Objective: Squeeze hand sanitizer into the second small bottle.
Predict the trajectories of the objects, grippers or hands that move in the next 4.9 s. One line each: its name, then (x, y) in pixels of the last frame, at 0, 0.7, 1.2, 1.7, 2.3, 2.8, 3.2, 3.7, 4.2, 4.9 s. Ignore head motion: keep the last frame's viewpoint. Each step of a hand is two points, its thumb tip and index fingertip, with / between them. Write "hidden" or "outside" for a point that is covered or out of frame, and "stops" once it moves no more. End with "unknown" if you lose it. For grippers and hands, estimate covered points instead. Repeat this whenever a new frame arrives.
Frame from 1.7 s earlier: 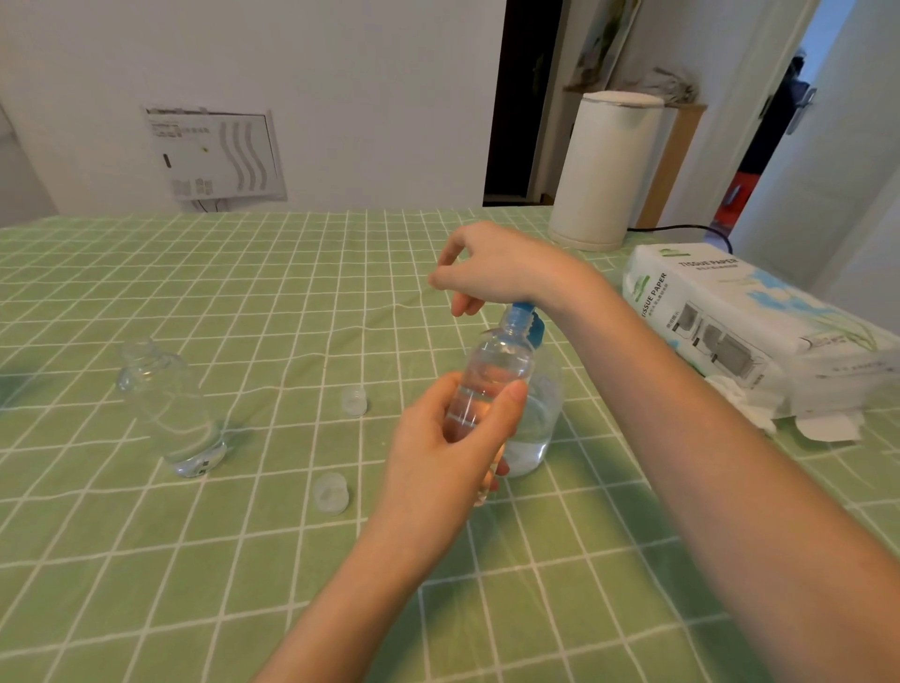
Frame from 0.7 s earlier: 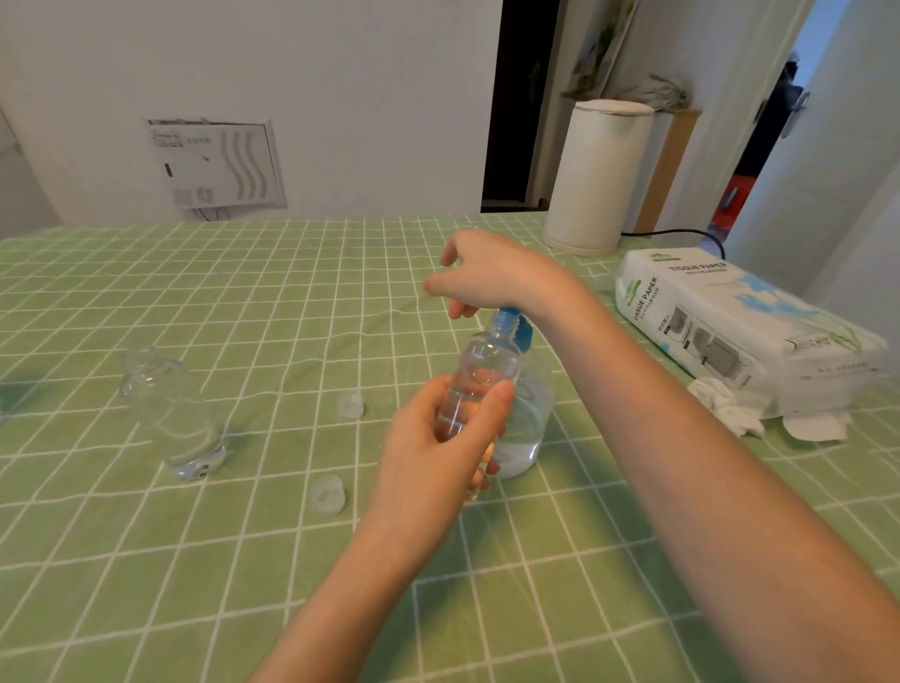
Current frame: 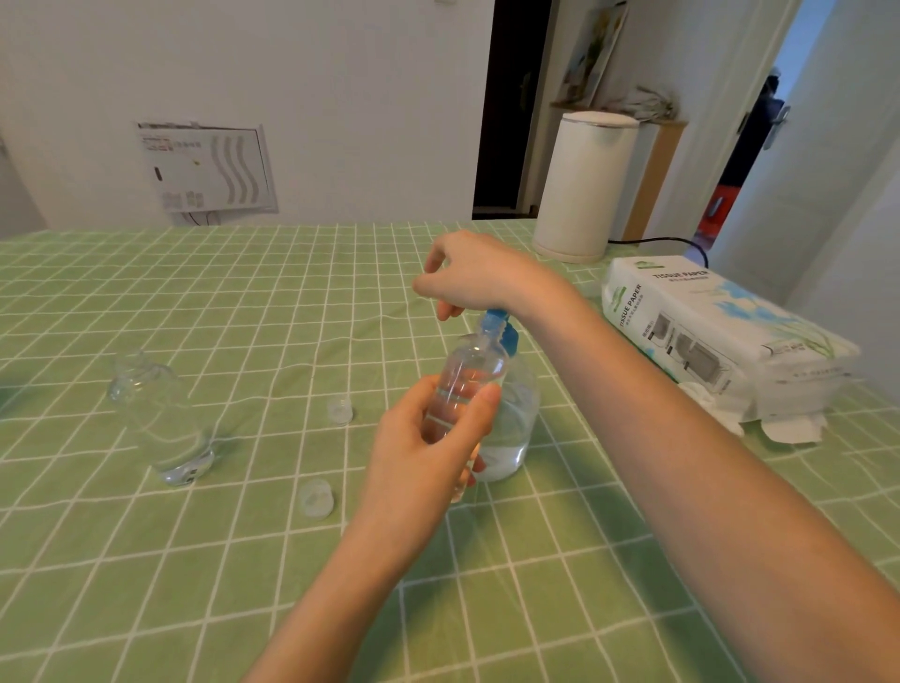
right hand: (417, 280)/(427, 283) (415, 268)/(415, 271) (415, 288)/(421, 293) (419, 279)/(421, 289) (415, 268)/(413, 263) (410, 293)/(414, 295) (412, 277)/(416, 277) (408, 291)/(413, 294) (407, 279)/(408, 274) (408, 276)/(410, 271)

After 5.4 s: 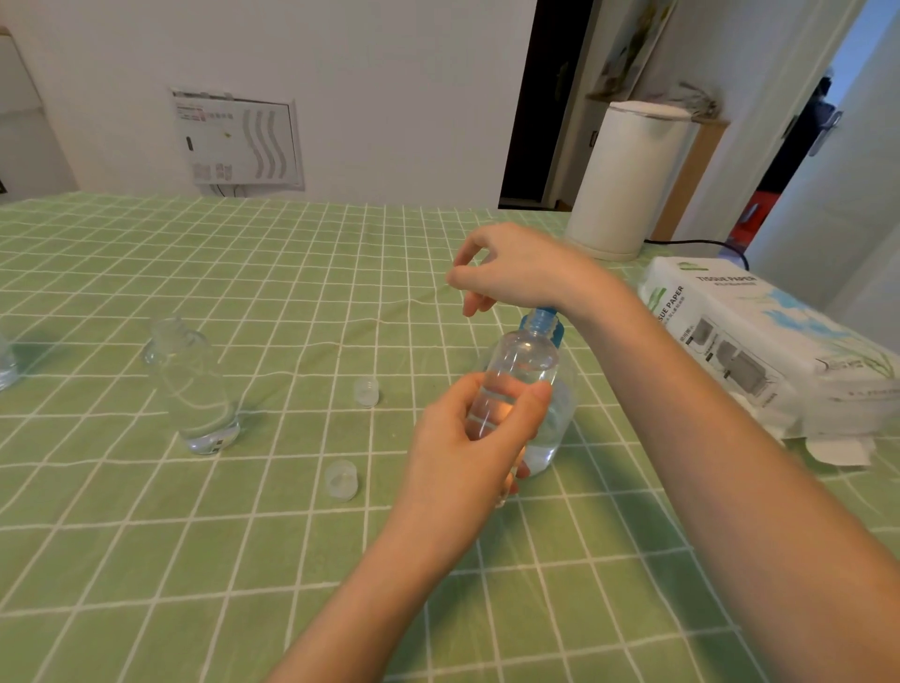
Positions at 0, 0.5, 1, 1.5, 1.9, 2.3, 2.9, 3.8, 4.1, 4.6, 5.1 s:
left hand: (549, 385)/(542, 400) (555, 381)/(549, 392) (550, 386)/(544, 397) (549, 382)/(541, 398) (552, 382)/(546, 393) (549, 382)/(542, 396) (551, 382)/(546, 393) (549, 384)/(542, 392) (545, 388)/(538, 397) (546, 384)/(541, 391) (548, 391)/(526, 390)
right hand: (446, 273)/(448, 274) (447, 262)/(446, 261) (448, 264)/(448, 260) (448, 271)/(450, 274) (449, 261)/(449, 256) (448, 274)/(449, 279) (451, 263)/(450, 266) (456, 266)/(456, 275) stops

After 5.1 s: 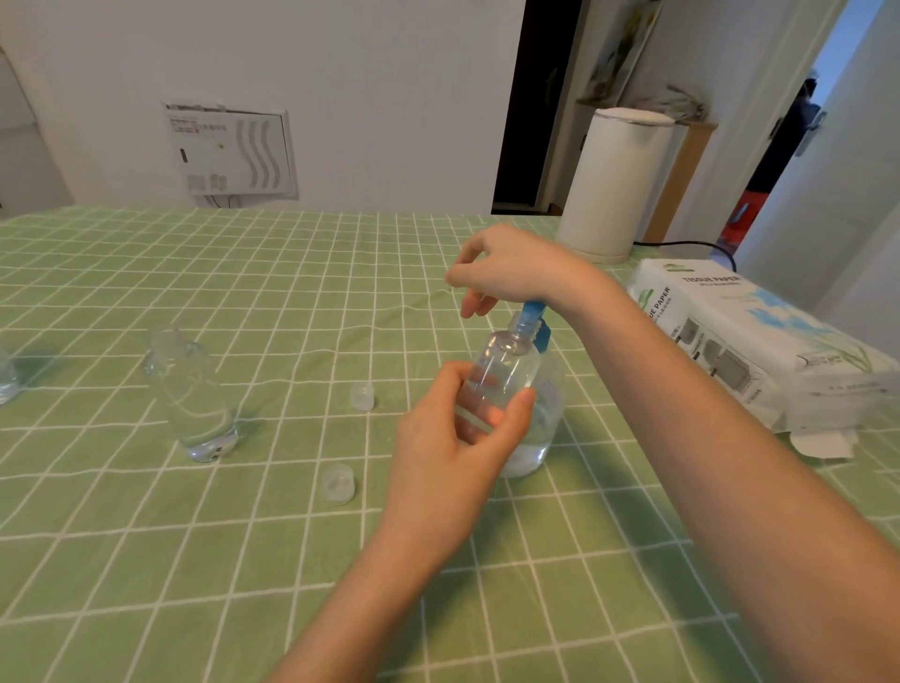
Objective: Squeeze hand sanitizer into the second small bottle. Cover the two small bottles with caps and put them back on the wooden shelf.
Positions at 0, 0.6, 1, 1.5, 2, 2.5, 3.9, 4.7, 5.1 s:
small clear plastic bottle: (498, 384) (502, 381) (474, 416) hidden outside hidden hidden hidden hidden
small translucent bottle cap: (337, 483) (337, 483) (337, 483) (337, 483) (339, 480) (259, 521) (217, 545) (209, 574) (217, 582)
left hand: (534, 391)/(514, 391) (536, 396)/(503, 354) (511, 408)/(487, 364) (273, 577)/(258, 493) (201, 639)/(199, 535) outside/(224, 568) (277, 659)/(260, 553) outside/(275, 555) outside/(282, 554)
right hand: (449, 274)/(452, 283) (452, 267)/(455, 276) (451, 244)/(445, 254) (309, 450)/(324, 406) (303, 500)/(327, 468) (251, 549)/(238, 491) (189, 578)/(244, 512) (185, 588)/(282, 520) (215, 591)/(240, 527)

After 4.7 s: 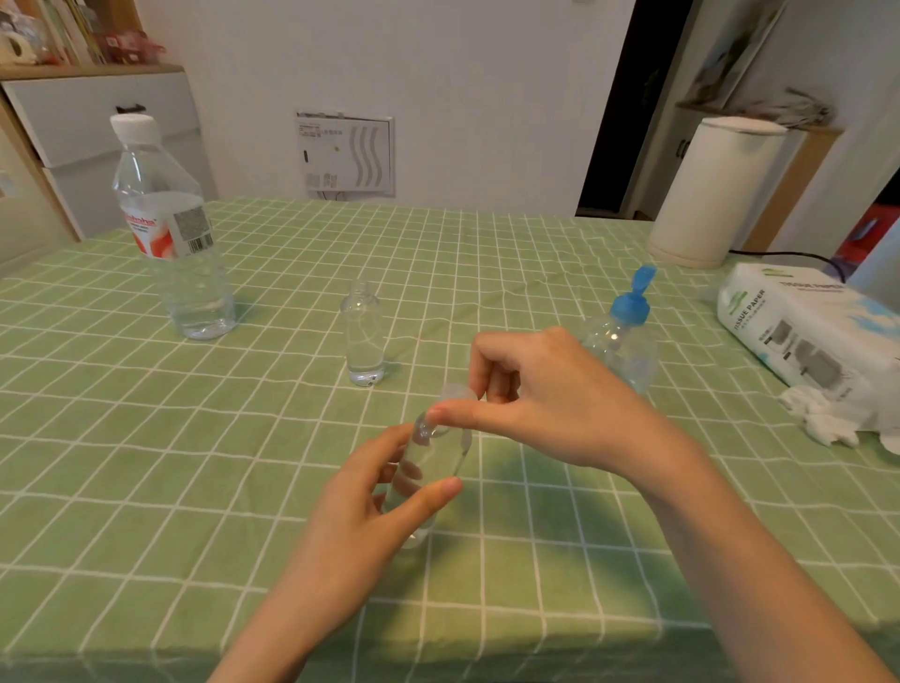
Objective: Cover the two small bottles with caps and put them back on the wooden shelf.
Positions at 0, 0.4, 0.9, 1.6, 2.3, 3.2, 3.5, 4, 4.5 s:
small clear plastic bottle: (429, 468) (434, 469) (425, 424) (442, 365) (432, 346) stops
small clear plastic bottle: (363, 335) (363, 335) (363, 335) (363, 335) (363, 335) (377, 438) (403, 472) (410, 456) (409, 456)
small translucent bottle cap: (456, 397) (456, 405) (446, 364) (439, 322) stops
small translucent bottle cap: (477, 355) (477, 355) (477, 355) (477, 355) (486, 364) (463, 398) (455, 416) (434, 385) (439, 383)
left hand: (461, 494)/(449, 428) (464, 497)/(454, 427) (463, 445)/(446, 392) (460, 382)/(448, 349) (367, 356)/(319, 329) (411, 472)/(399, 427) (440, 511)/(427, 455) (443, 500)/(436, 448) (446, 490)/(435, 434)
right hand: (422, 418)/(463, 399) (429, 430)/(436, 401) (429, 381)/(421, 343) (464, 365)/(487, 336) (468, 367)/(477, 359) (444, 413)/(451, 385) (434, 428)/(424, 383) (429, 400)/(414, 358) (392, 410)/(443, 380)

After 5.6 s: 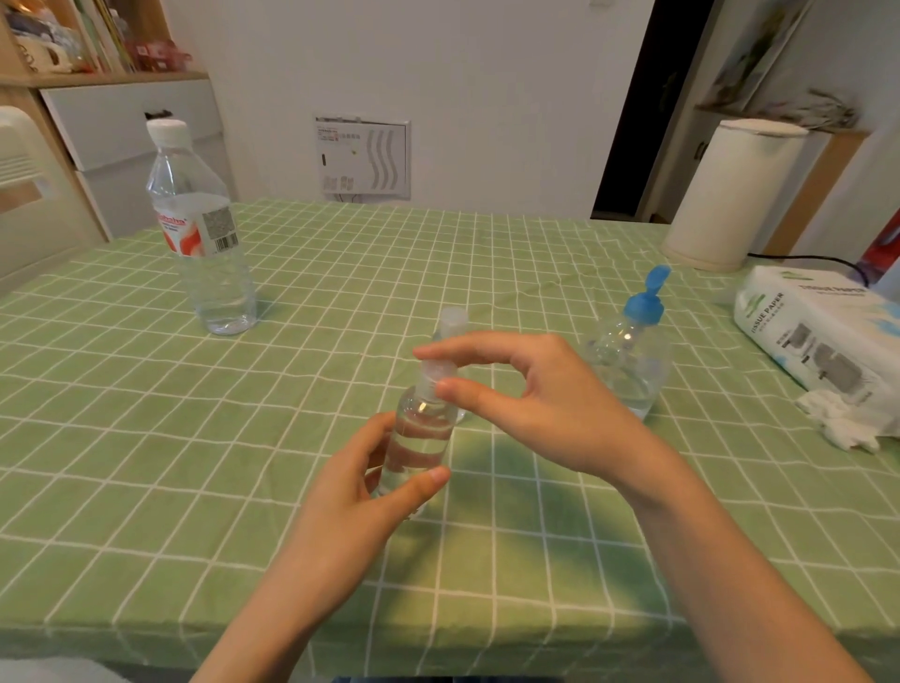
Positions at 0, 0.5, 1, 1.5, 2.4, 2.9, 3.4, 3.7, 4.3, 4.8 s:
small clear plastic bottle: (450, 335) (450, 335) (450, 335) (450, 335) (448, 374) (437, 339) (468, 269) (519, 331) (461, 350) (105, 422)
small clear plastic bottle: (419, 444) (424, 444) (413, 445) (420, 441) (371, 396) (365, 355) (308, 307) (297, 351) (180, 469) outside
small translucent bottle cap: (454, 320) (454, 320) (454, 320) (454, 320) (455, 320) (458, 300) (489, 260) (541, 309) (471, 325) (194, 364)
small translucent bottle cap: (437, 375) (446, 375) (423, 369) (436, 367) (360, 324) (357, 300) (307, 281) (293, 322) (150, 410) outside
left hand: (449, 479)/(445, 431) (459, 480)/(451, 432) (451, 474)/(441, 427) (462, 465)/(441, 437) (401, 392)/(399, 377) (386, 352)/(386, 347) (330, 319)/(346, 331) (328, 362)/(342, 373) (221, 471)/(238, 451) outside
right hand: (424, 389)/(409, 356) (414, 399)/(437, 371) (416, 394)/(439, 364) (408, 375)/(400, 353) (419, 367)/(434, 346) (423, 346)/(429, 339) (455, 301)/(458, 312) (497, 368)/(494, 370) (434, 395)/(433, 386) (150, 479)/(147, 460)

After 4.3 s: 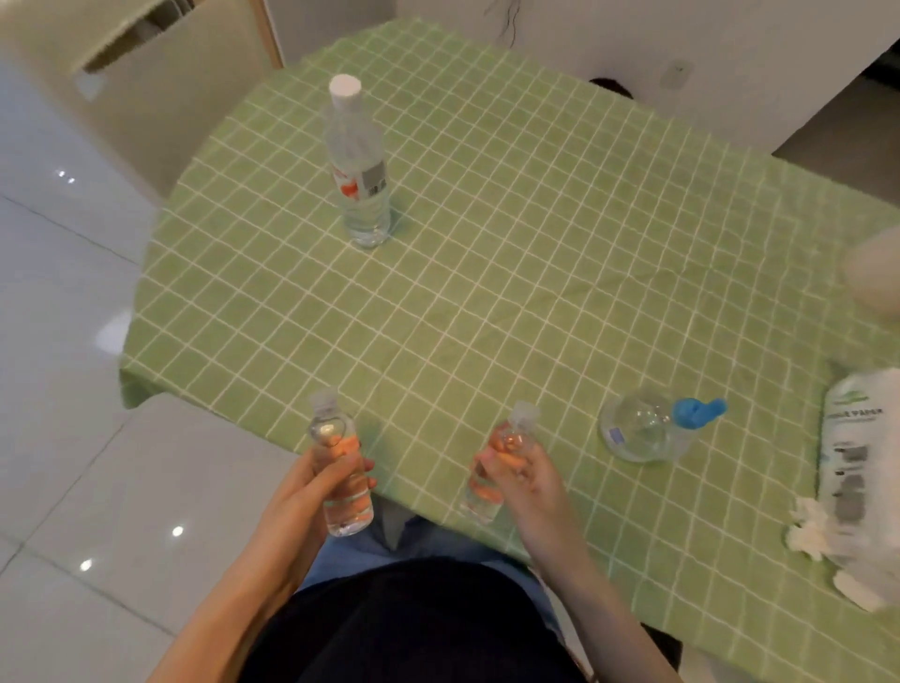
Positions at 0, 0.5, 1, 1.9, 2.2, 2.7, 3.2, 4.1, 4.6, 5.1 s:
small clear plastic bottle: (496, 469) (322, 451) outside outside outside outside outside outside outside outside
small clear plastic bottle: (340, 472) (175, 509) outside outside outside outside outside outside outside outside
small translucent bottle cap: (523, 417) (341, 389) outside outside outside outside outside outside outside outside
small translucent bottle cap: (323, 403) (136, 447) outside outside outside outside outside outside outside outside
left hand: (356, 459)/(364, 443) (186, 490)/(194, 474) outside outside outside outside outside outside outside outside
right hand: (480, 451)/(483, 437) (322, 440)/(321, 430) (2, 442)/(5, 431) outside outside outside outside outside outside outside

